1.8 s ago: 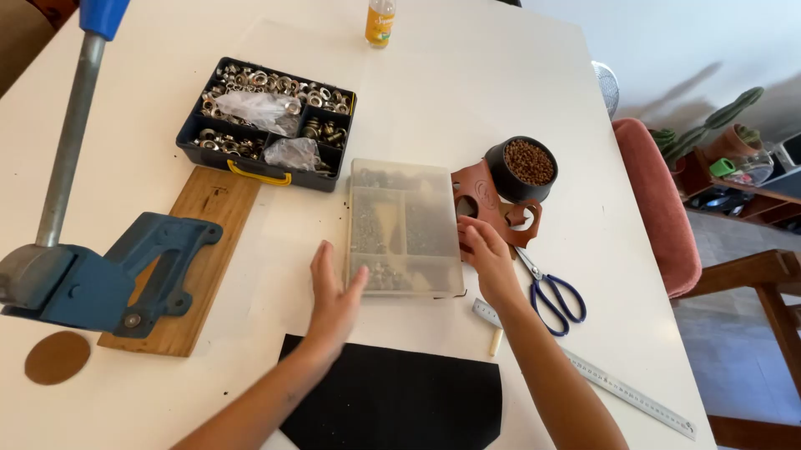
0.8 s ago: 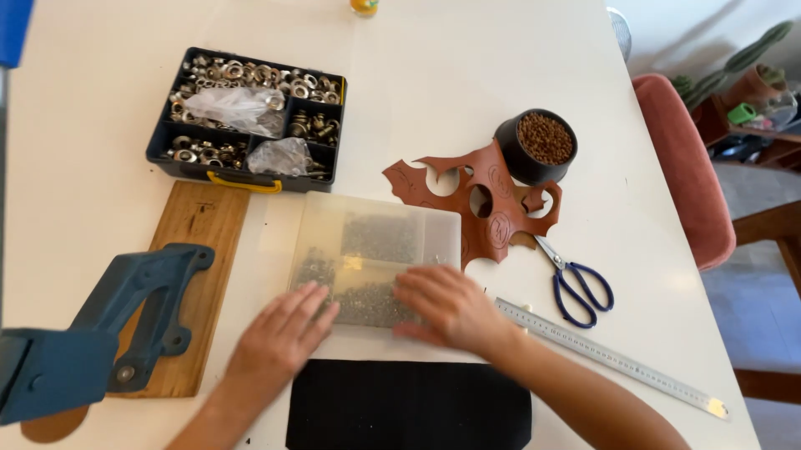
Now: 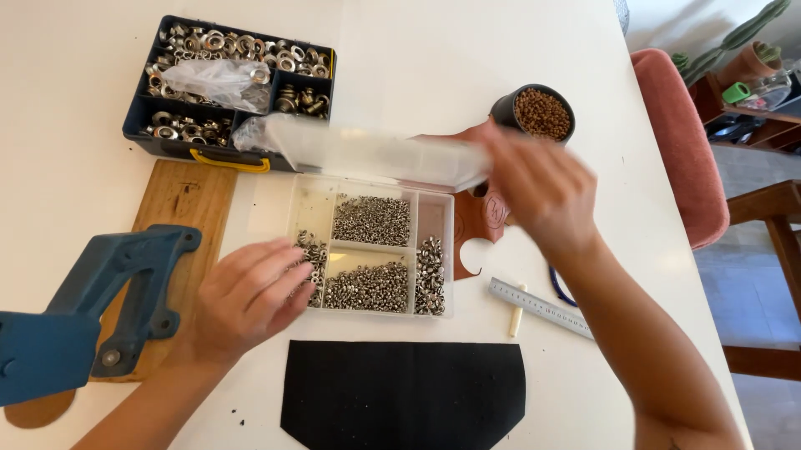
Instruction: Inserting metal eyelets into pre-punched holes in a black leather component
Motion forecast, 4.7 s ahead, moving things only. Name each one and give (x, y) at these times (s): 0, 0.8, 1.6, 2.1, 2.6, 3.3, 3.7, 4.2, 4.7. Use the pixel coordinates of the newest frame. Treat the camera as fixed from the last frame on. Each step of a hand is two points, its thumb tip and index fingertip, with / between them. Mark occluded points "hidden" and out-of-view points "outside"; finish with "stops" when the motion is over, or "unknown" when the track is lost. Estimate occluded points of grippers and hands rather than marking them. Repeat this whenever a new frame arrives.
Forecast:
black leather piece with chalk markings: (403, 395) (403, 395) (403, 395) (406, 411) (379, 412) (371, 414) (371, 414) (322, 428) (304, 437)
left hand: (320, 281)/(314, 266) (323, 317)/(298, 311) (337, 396)/(301, 337) (332, 398)/(320, 390) outside (342, 412)/(360, 399) (384, 438)/(420, 371) (389, 421)/(386, 358) (353, 372)/(347, 351)
right hand: (489, 161)/(485, 130) (476, 178)/(472, 148) (427, 287)/(431, 285) (437, 277)/(434, 273) (445, 374)/(465, 348) (455, 284)/(458, 283) (432, 264)/(435, 263) (375, 255)/(368, 248) (297, 287)/(302, 291)

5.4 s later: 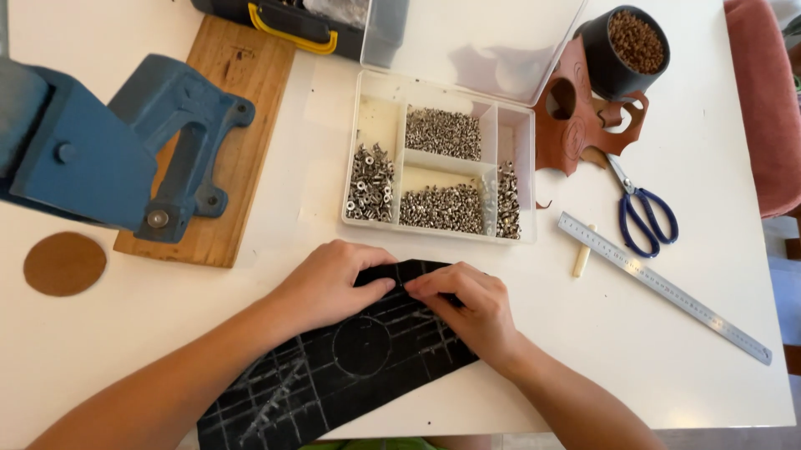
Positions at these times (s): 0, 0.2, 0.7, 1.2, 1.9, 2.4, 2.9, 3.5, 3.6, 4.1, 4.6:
black leather piece with chalk markings: (350, 352) (352, 349) (351, 352) (333, 367) (326, 358) (327, 358) (324, 361) (333, 360) (335, 358) (337, 360) (345, 351)
left hand: (391, 284)/(401, 271) (389, 284)/(400, 272) (388, 290)/(402, 278) (379, 303)/(369, 291) (374, 286)/(379, 278) (378, 290)/(362, 286) (379, 299)/(363, 289) (382, 298)/(370, 282) (382, 300)/(372, 283) (384, 301)/(380, 289) (383, 287)/(380, 267)
right hand: (412, 289)/(415, 289) (407, 289)/(421, 288) (404, 289)/(428, 264) (399, 219)/(398, 216) (401, 234)/(404, 237) (395, 292)/(400, 296) (389, 289)/(395, 289) (391, 287)/(411, 273) (393, 291)/(406, 260) (397, 296)/(405, 284) (404, 278)/(405, 268)

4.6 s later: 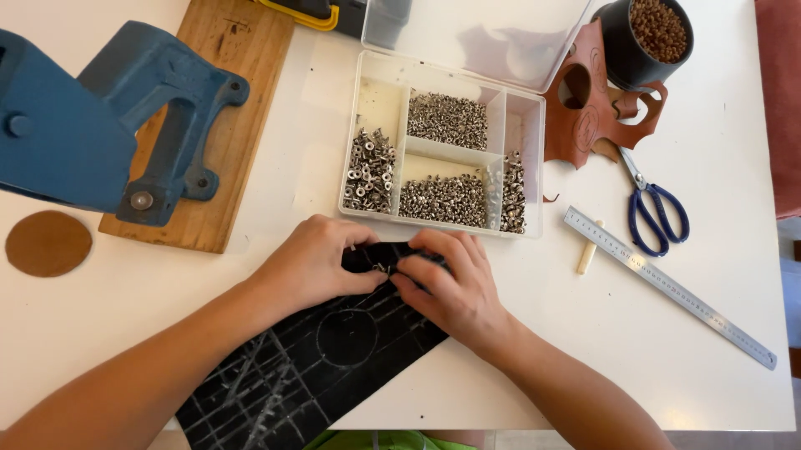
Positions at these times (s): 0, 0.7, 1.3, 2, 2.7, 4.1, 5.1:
black leather piece with chalk markings: (335, 344) (345, 340) (348, 341) (351, 345) (344, 348) (340, 362) (346, 369)
left hand: (379, 278)/(377, 257) (388, 278)/(382, 263) (393, 272)/(381, 267) (383, 273)/(375, 258) (378, 282)/(390, 263) (374, 260)/(383, 267) (380, 254)/(397, 273)
right hand: (400, 270)/(401, 260) (408, 269)/(409, 273) (404, 272)/(414, 233) (412, 268)/(403, 257) (403, 277)/(409, 271) (365, 205)/(370, 178) (384, 285)/(396, 295)

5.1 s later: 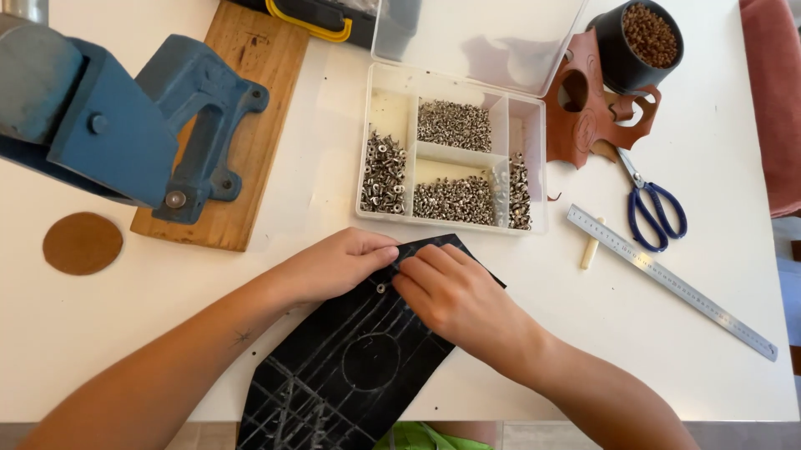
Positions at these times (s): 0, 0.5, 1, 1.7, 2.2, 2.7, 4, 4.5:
black leather piece with chalk markings: (365, 363) (382, 365) (385, 365) (382, 365) (384, 367) (385, 368) (374, 367) (381, 365)
left hand: (395, 252)/(412, 270) (403, 254)/(407, 265) (394, 271)/(401, 257) (402, 276)/(403, 262) (399, 281)/(405, 270) (397, 280)/(406, 267) (422, 302)/(419, 280) (425, 288)/(429, 281)
right hand: (402, 279)/(414, 289) (417, 276)/(423, 285) (418, 267)/(416, 267) (605, 171)/(601, 169) (399, 189)/(398, 194) (384, 198)/(386, 189) (495, 256)/(493, 253) (457, 296)/(452, 295)

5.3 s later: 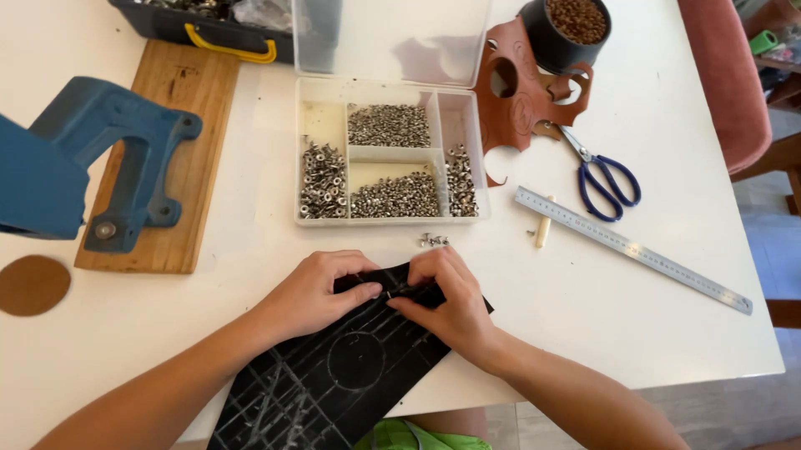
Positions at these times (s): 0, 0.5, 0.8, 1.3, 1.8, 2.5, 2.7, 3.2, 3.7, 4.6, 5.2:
black leather piece with chalk markings: (350, 363) (355, 367) (353, 371) (349, 373) (318, 382) (330, 376) (333, 380) (337, 382) (337, 390) (340, 392) (330, 385)
left hand: (376, 286)/(385, 280) (386, 302)/(397, 294) (387, 306)/(399, 297) (388, 302)/(394, 298) (362, 308)/(364, 287) (370, 294)/(375, 282) (375, 300)/(383, 286) (375, 301)/(375, 290) (380, 314)/(376, 310) (378, 312)/(375, 307) (363, 302)/(366, 287)
right hand: (391, 296)/(414, 283) (392, 302)/(393, 286) (394, 307)/(398, 290) (399, 302)/(394, 291) (436, 262)/(442, 253) (440, 274)/(443, 257) (408, 296)/(410, 294) (388, 302)/(400, 299) (394, 313)/(414, 284) (389, 308)/(393, 293) (449, 244)/(452, 236)

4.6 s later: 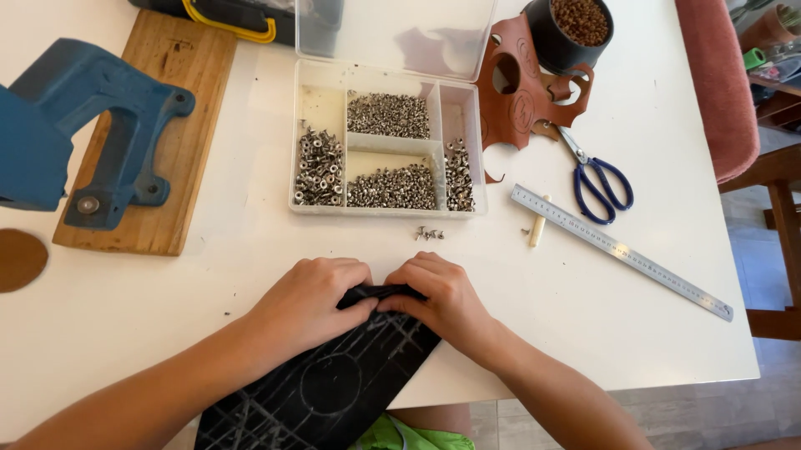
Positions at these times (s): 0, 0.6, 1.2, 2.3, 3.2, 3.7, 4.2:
left hand: (369, 303)/(366, 297) (354, 292)/(358, 277) (369, 289)/(381, 281) (359, 287)/(361, 272) (363, 282)/(372, 274) (371, 284)/(382, 282) (362, 278)/(373, 266)
right hand: (381, 299)/(386, 284) (444, 238)/(447, 230) (393, 293)/(398, 290) (438, 240)/(440, 228) (395, 287)/(403, 282) (395, 296)/(406, 286) (414, 270)/(422, 245)

